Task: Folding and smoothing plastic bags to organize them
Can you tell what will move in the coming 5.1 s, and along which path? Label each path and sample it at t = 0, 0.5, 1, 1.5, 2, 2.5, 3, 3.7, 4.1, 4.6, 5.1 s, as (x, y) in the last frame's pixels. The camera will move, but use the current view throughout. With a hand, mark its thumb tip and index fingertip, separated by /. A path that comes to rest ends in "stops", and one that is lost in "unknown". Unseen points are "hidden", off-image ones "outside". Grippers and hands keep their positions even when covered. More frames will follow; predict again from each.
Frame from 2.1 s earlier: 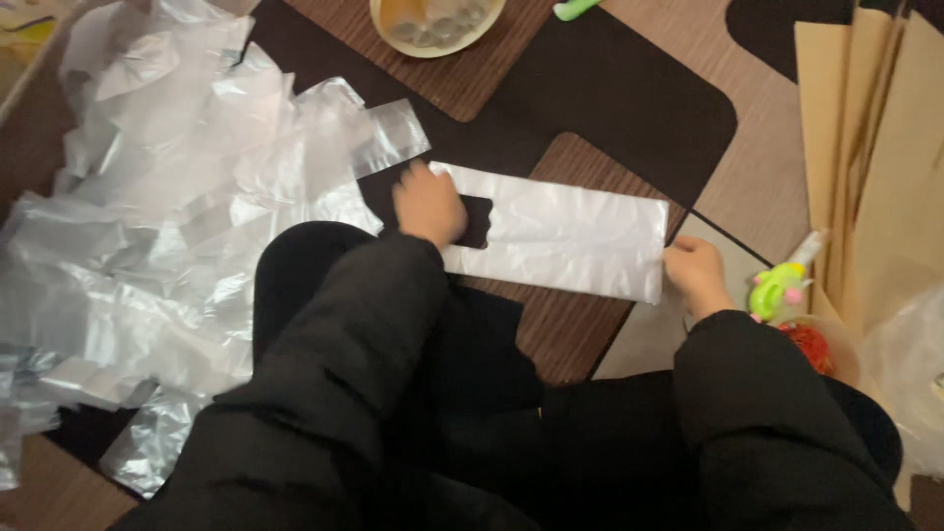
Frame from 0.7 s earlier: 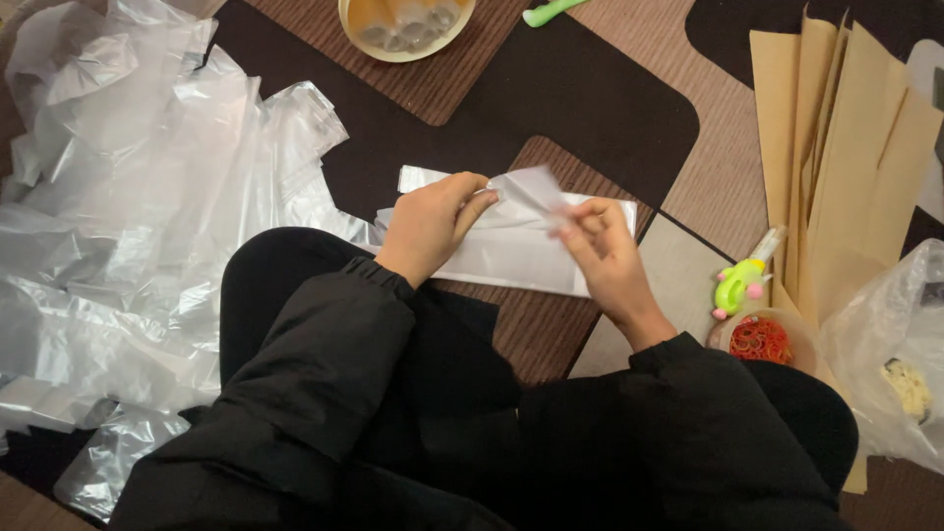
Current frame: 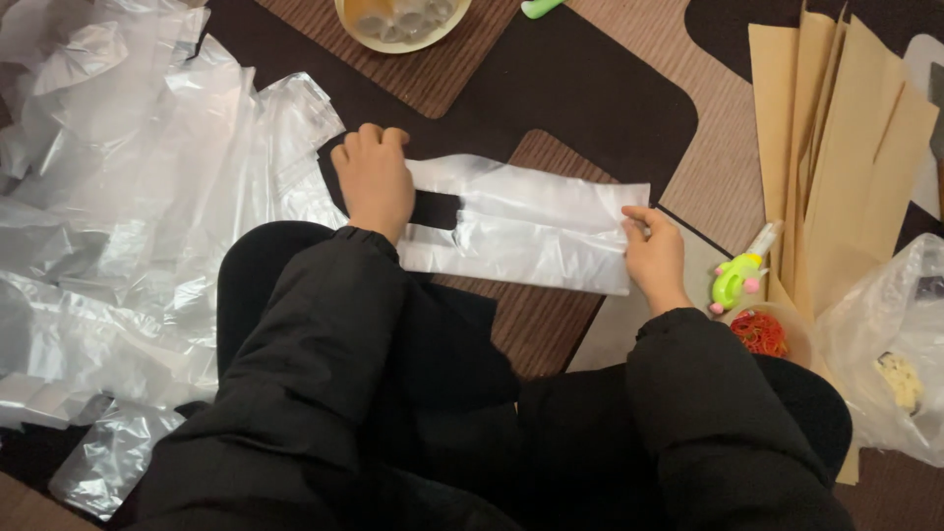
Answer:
translucent white plastic bag: (525, 221) (531, 228) (543, 233) (540, 232) (541, 230) (538, 230) (544, 239) stops
translucent white plastic bag: hidden hidden hidden hidden hidden hidden hidden (230, 117) (551, 193) (562, 236) (553, 217)
left hand: (395, 165)/(403, 148) (450, 255)/(439, 226) (456, 252)/(450, 252) (436, 222)/(436, 218) (437, 223)/(434, 219) (462, 239)/(455, 240) (295, 142)/(291, 139) (247, 145)/(237, 144) (498, 235)/(501, 221) (497, 243)/(521, 219) (507, 219)/(510, 197)
right hand: (628, 224)/(624, 209) (614, 237)/(622, 216) (633, 263)/(634, 224) (628, 261)/(629, 224) (599, 258)/(622, 221) (621, 265)/(625, 252) (629, 238)/(642, 224) (634, 214)/(634, 196) (669, 211)/(654, 182) (650, 198)/(621, 203) (650, 205)/(626, 210)

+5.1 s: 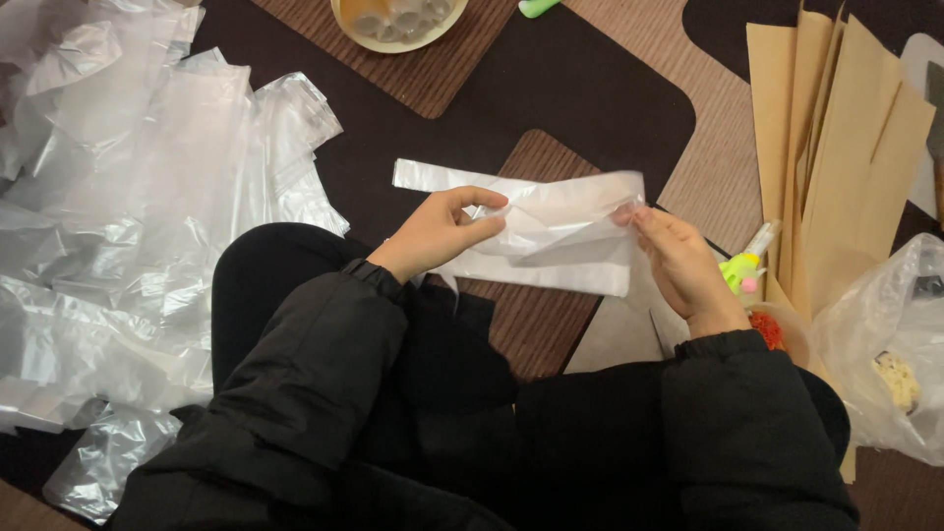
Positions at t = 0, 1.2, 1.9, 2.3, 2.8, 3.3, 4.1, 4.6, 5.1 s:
translucent white plastic bag: (546, 221) (528, 234) stops
left hand: (499, 224)/(503, 201) (404, 184)/(403, 159) (438, 245)/(432, 243) (415, 237)/(407, 235) (465, 274)/(444, 237) (460, 260)/(449, 233) (460, 257)/(450, 236) (459, 254)/(450, 247) (457, 250)/(448, 243)
right hand: (643, 210)/(618, 214) (629, 226)/(630, 226) (624, 231)/(628, 231) (627, 232)/(630, 231) (630, 231)/(634, 232) (628, 233)/(630, 234) (634, 229)/(636, 230) (633, 249)/(625, 250) (627, 247)/(624, 244)

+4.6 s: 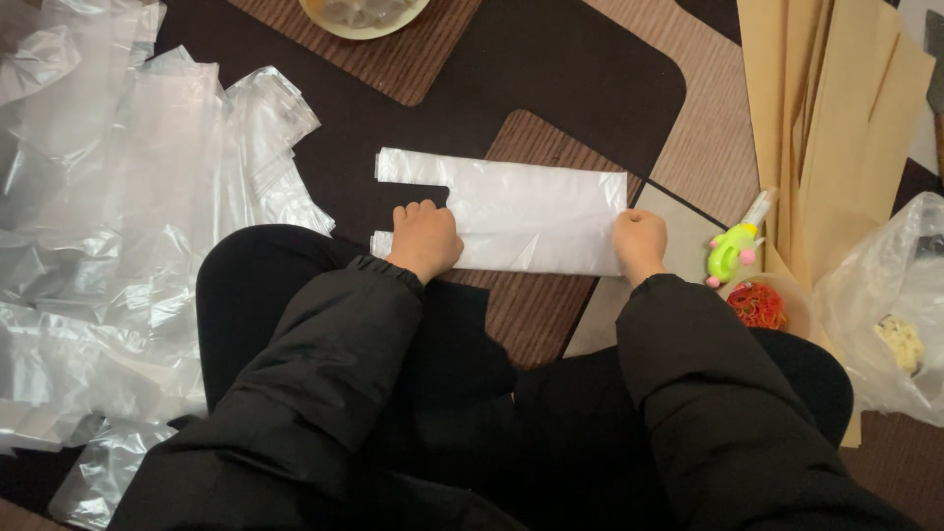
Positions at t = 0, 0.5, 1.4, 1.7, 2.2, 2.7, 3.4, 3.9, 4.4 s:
translucent white plastic bag: (525, 217) (523, 220) (519, 212) (519, 213) (525, 216) (523, 215) (528, 223) (543, 269) (543, 269)
left hand: (449, 241)/(440, 234) (447, 237)/(437, 230) (432, 186)/(441, 159) (427, 180)/(441, 159) (427, 180)/(441, 160) (426, 177)/(436, 148) (478, 233)/(486, 210) (194, 175)/(176, 175) (309, 154)/(303, 142)
right hand: (627, 225)/(619, 226) (620, 222)/(617, 220) (612, 220)/(618, 215) (609, 220)/(614, 214) (610, 223)/(614, 216) (610, 222)/(620, 213) (621, 214)/(631, 209) (629, 205)/(638, 197) (635, 186)/(638, 166)

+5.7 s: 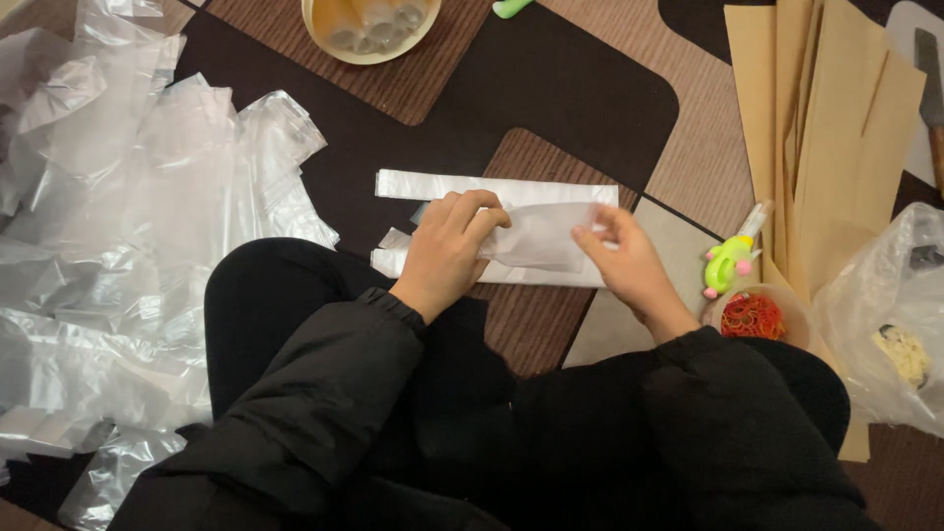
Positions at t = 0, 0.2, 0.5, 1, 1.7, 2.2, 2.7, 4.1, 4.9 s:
translucent white plastic bag: (524, 236) (530, 221) (532, 216) (505, 210) (483, 151) (486, 149) (512, 123) (518, 235) (520, 235)
left hand: (484, 234)/(502, 222) (481, 237)/(498, 203) (465, 259)/(456, 210) (405, 175)/(391, 160) (419, 210)/(398, 184) (419, 145)/(409, 161) (421, 101)/(426, 101) (445, 234)/(453, 210) (426, 238)/(404, 193)
right hand: (578, 228)/(591, 209) (594, 211)/(592, 207) (653, 186)/(652, 181) (632, 193)/(635, 193) (602, 205)/(605, 204) (575, 162)/(584, 173) (617, 146)/(620, 144) (613, 257)/(612, 236) (617, 260)/(610, 233)

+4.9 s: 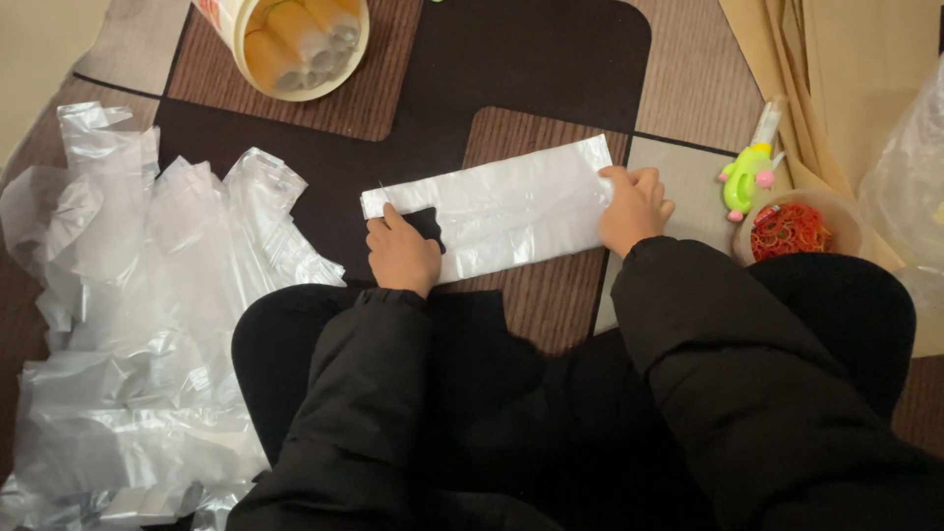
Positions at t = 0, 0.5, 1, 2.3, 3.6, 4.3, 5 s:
translucent white plastic bag: hidden hidden (144, 297) (71, 335) (428, 245) (447, 238) (442, 234)
left hand: (417, 242)/(383, 206) (232, 260)/(214, 268) (196, 271)/(187, 268) (429, 204)/(443, 230) (463, 266)/(434, 250) (434, 263)/(433, 270) (446, 279)/(432, 256)
right hand: (617, 208)/(603, 182) (623, 200)/(617, 169) (611, 176)/(613, 152) (616, 151)/(618, 143) (610, 188)/(589, 169) (611, 203)/(596, 164) (606, 202)/(601, 167)

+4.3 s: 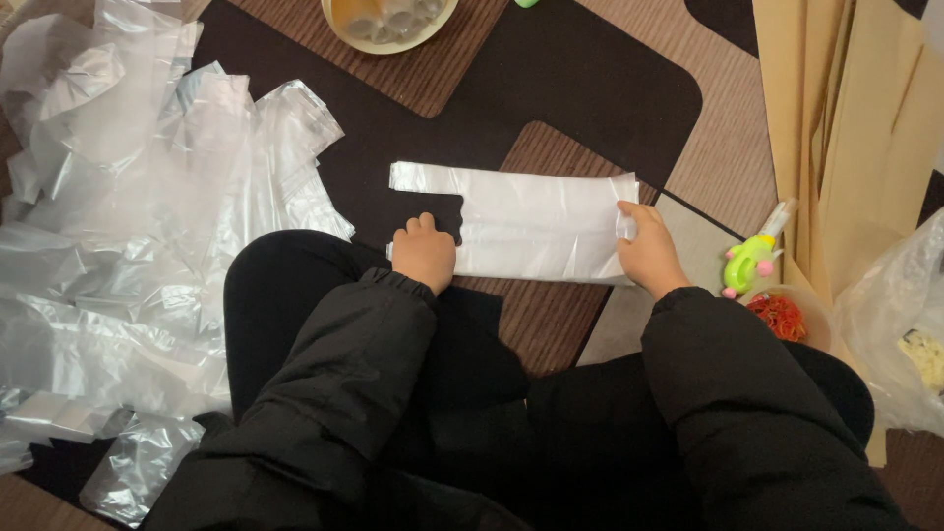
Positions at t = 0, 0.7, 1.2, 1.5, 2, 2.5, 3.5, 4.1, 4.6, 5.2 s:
translucent white plastic bag: (531, 226) (535, 220) (554, 207) (556, 205) (505, 228) stops
translucent white plastic bag: hidden hidden hidden hidden hidden hidden (574, 238) (549, 243) (544, 243) (539, 217)
left hand: (442, 251)/(437, 257) (451, 269)/(444, 243) (517, 253)/(521, 225) (516, 259)/(517, 223) (513, 227)/(502, 197) (211, 204)/(191, 203) (491, 289)/(503, 260) (490, 275)/(491, 220) (479, 231)/(463, 210) (449, 212)/(438, 218)
right hand: (626, 245)/(622, 206) (622, 243)/(626, 209) (622, 244)/(632, 214) (616, 247)/(627, 217) (644, 219)/(656, 197) (730, 233)/(734, 214) (685, 192)/(619, 212) (651, 219)/(652, 205) (641, 198)/(642, 194) (643, 203)/(645, 200)

